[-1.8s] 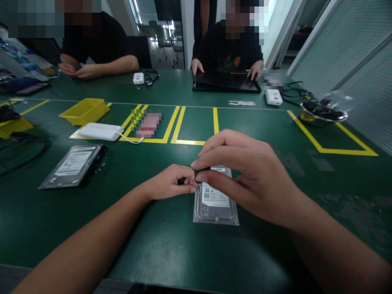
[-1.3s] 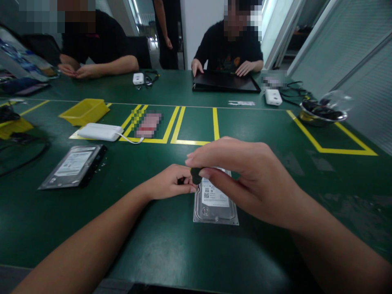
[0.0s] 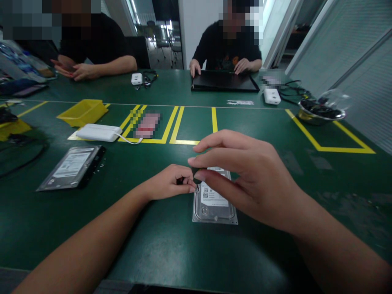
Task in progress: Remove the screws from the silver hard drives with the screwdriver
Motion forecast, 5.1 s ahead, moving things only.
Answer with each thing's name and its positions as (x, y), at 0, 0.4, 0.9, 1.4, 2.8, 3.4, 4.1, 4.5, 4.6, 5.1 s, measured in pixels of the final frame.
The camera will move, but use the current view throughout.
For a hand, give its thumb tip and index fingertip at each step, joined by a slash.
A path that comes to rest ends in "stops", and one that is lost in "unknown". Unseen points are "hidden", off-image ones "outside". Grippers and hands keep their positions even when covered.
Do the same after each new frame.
black and yellow screwdriver: (197, 175) (200, 176) (201, 182) (198, 183) (196, 178) (195, 177) (199, 172) (196, 174) stops
right hand: (204, 171)/(192, 168) (205, 168)/(198, 172) (204, 173)/(194, 173) (207, 174)/(189, 173) (212, 173)/(192, 170) (209, 171)/(187, 168) (181, 172)/(193, 165) (203, 171)/(183, 164) (205, 172)/(186, 168) (208, 165)/(189, 165)

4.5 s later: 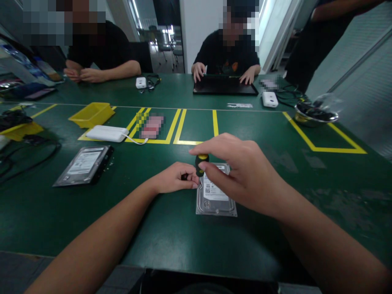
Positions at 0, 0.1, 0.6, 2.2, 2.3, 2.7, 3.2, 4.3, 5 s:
black and yellow screwdriver: (202, 167) (202, 168) (201, 167) (200, 167) (199, 166) (201, 162) (287, 142) (254, 163) (254, 166)
left hand: (199, 187)/(200, 183) (199, 187)/(200, 183) (199, 187)/(196, 186) (199, 182)/(197, 180) (199, 183)/(198, 180) (198, 187)/(197, 185) (198, 191)/(198, 185) (209, 199)/(198, 180) (213, 199)/(202, 185)
right hand: (207, 164)/(191, 158) (209, 165)/(194, 162) (211, 159)/(196, 159) (187, 170)/(201, 165) (187, 170)/(201, 164) (190, 166)/(199, 156) (281, 159)/(282, 126) (254, 181)/(246, 173) (257, 182)/(249, 168)

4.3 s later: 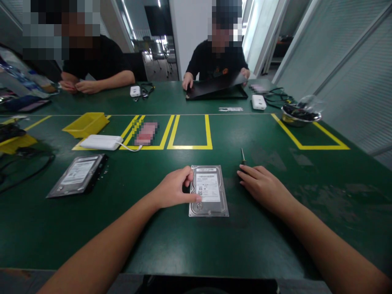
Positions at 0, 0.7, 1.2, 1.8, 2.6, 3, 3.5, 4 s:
left hand: (201, 201)/(190, 184) (204, 201)/(194, 187) (233, 222)/(224, 186) (226, 220)/(224, 183) unknown
right hand: (244, 181)/(237, 174) (246, 182)/(239, 169) (247, 183)/(240, 166) (258, 181)/(252, 170) (331, 185)/(334, 184) (330, 186)/(331, 187) stops

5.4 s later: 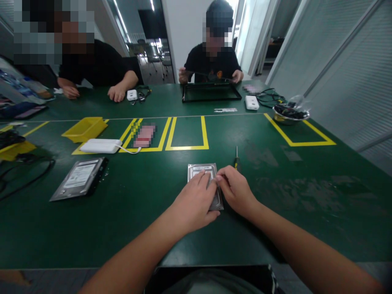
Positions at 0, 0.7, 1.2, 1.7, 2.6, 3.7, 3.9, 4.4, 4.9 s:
left hand: (219, 213)/(219, 180) (220, 214)/(216, 182) (217, 190)/(220, 187) (210, 185)/(213, 184) (214, 183)/(216, 183) (217, 179)/(217, 183) stops
right hand: (219, 176)/(217, 180) (218, 182)/(216, 185) (219, 183)/(218, 189) (219, 182)/(211, 184) (220, 198)/(215, 184) (224, 191)/(222, 186) stops

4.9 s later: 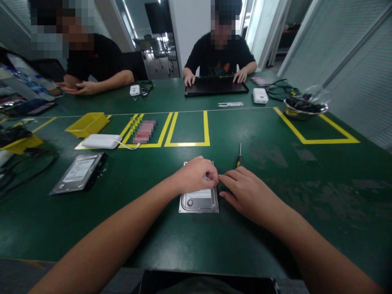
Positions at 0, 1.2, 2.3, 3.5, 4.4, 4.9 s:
black and yellow screwdriver: (240, 160) (240, 160) (239, 160) (250, 159) (242, 163) (242, 161)
left hand: (215, 182)/(216, 185) (211, 183)/(214, 181) (209, 196)/(215, 188) stops
right hand: (223, 192)/(221, 184) (226, 189)/(222, 179) (238, 178)/(236, 170) (261, 150)/(253, 147) (249, 154)/(244, 152) (248, 153)/(244, 150)

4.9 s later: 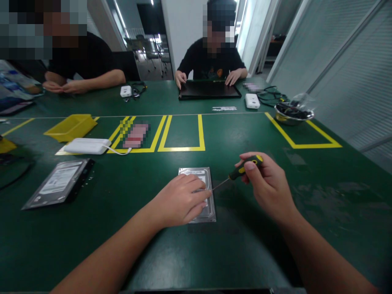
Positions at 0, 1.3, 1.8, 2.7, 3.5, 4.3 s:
black and yellow screwdriver: (239, 170) (218, 170) (217, 174) (218, 170) (213, 174) (213, 170)
left hand: (205, 204)/(211, 196) (201, 204)/(207, 198) (197, 204)/(206, 196) stops
right hand: (246, 162)/(241, 157) (218, 174)/(206, 171) (224, 176)/(210, 179) (221, 171)/(212, 173) (220, 173)/(207, 178) (219, 171)/(209, 171)

